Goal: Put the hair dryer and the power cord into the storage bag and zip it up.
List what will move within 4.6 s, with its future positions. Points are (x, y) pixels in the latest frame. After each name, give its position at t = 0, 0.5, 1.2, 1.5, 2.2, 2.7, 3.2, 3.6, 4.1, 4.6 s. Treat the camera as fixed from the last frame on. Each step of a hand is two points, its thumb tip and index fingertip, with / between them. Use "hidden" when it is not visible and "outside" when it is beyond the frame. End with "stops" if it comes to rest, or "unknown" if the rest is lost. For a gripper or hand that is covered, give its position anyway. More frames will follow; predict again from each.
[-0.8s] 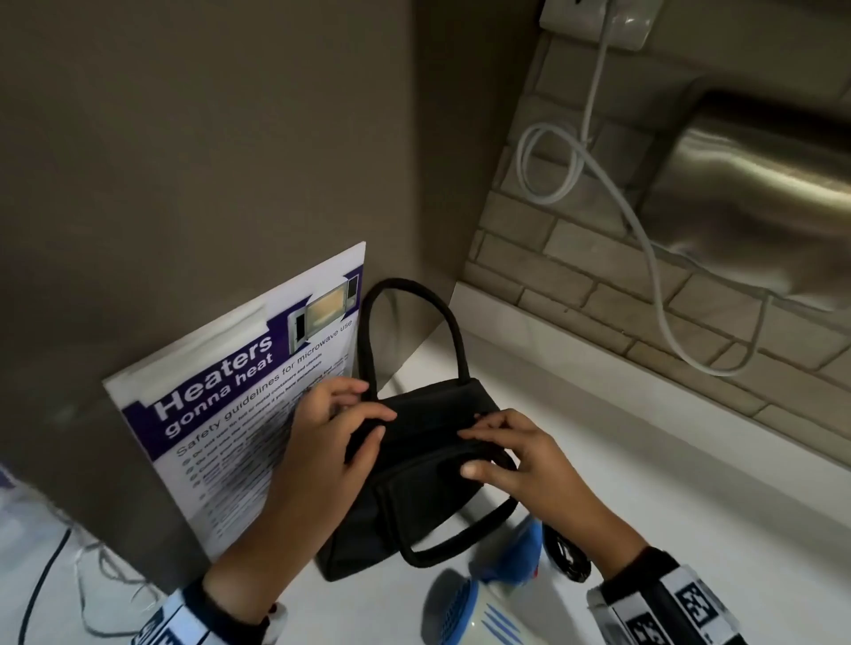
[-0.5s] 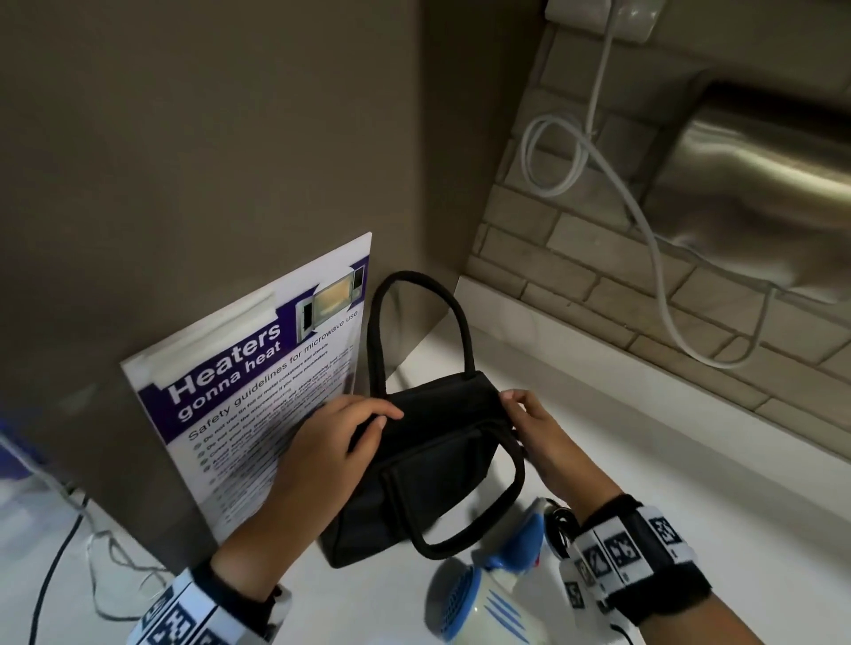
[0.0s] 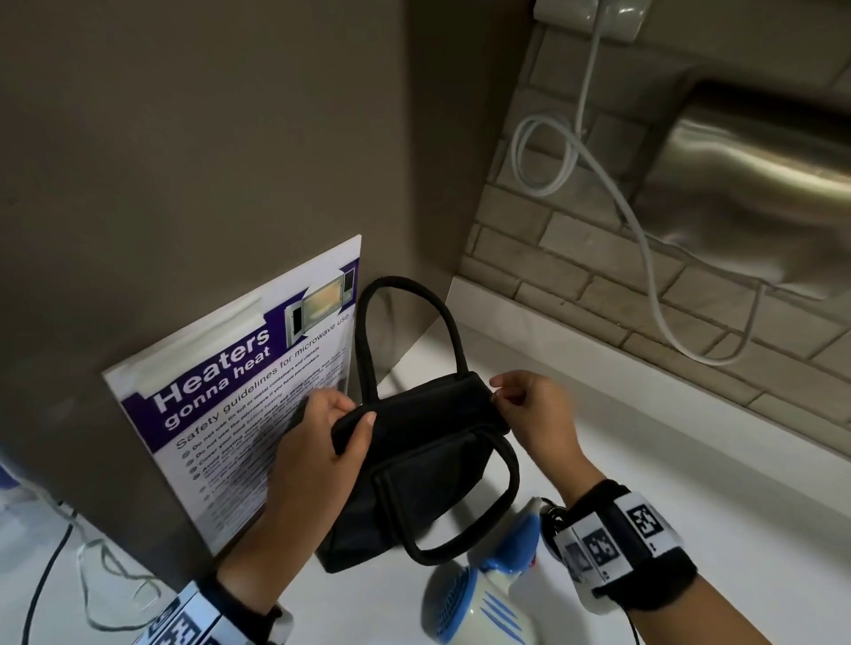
black zippered storage bag: (412, 468) (420, 473) (461, 443) (443, 435) (455, 461) (444, 462) (444, 462) (444, 462) (444, 462) (412, 481)
white and blue hair dryer: (489, 609) (489, 609) (489, 609) (489, 609) (489, 609) outside (555, 643) (539, 558) (532, 469) (453, 410)
coiled black power cord: (551, 525) (551, 525) (551, 525) (551, 525) (551, 525) (560, 535) (597, 519) (599, 484) (601, 431) (605, 364)
left hand: (372, 414)/(356, 413) (382, 424)/(379, 446) (379, 405)/(376, 416) (391, 400)/(378, 419) (397, 417)/(410, 424) outside/(538, 639) outside/(588, 591) (561, 602)/(591, 481) (539, 508)/(558, 415) (382, 420)/(382, 380)
right hand: (500, 399)/(487, 387) (484, 406)/(486, 423) (354, 478)/(362, 491) (361, 519)/(361, 522) (528, 466)/(526, 418) (544, 567)/(544, 511) (595, 519)/(584, 504) (588, 493)/(564, 467) (533, 553)/(506, 487) (556, 410)/(538, 398)

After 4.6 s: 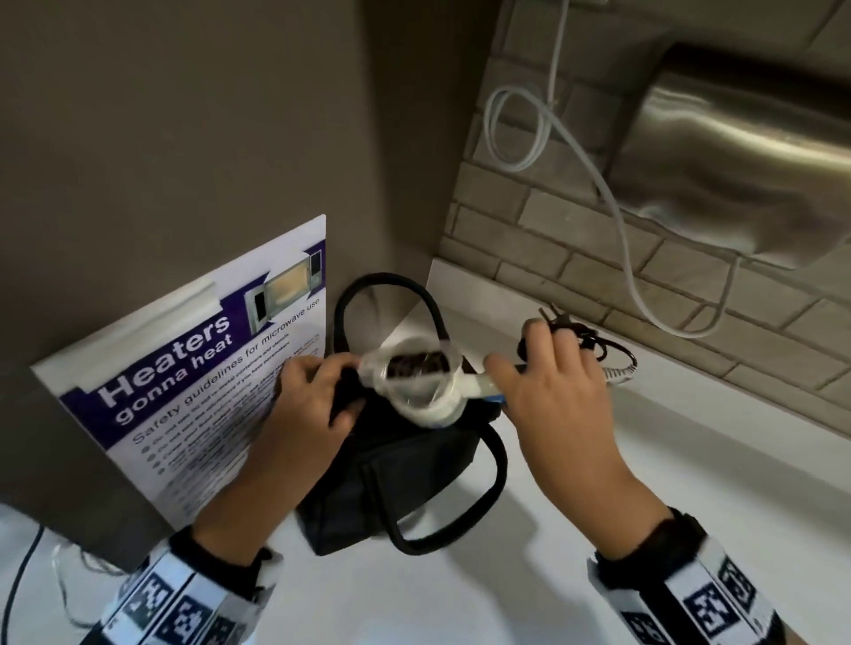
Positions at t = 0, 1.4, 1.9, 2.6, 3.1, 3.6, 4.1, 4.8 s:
black zippered storage bag: (392, 465) (424, 501) (411, 493) (419, 468) (418, 492) (425, 480) (424, 483) (475, 474)
white and blue hair dryer: (428, 392) (405, 474) (407, 456) hidden hidden hidden hidden hidden
left hand: (358, 406)/(358, 366) (374, 475)/(424, 395) (354, 437)/(372, 414) (387, 408)/(369, 420) (360, 464)/(329, 504) (358, 470)/(345, 489) (352, 484)/(344, 500) (388, 484)/(389, 454)
right hand: (532, 388)/(515, 377) (420, 460)/(411, 458) (436, 472)/(447, 483) (432, 422)/(432, 431) (412, 442)/(431, 472) (396, 461)/(400, 462) (400, 454)/(405, 452) (391, 451)/(402, 467)

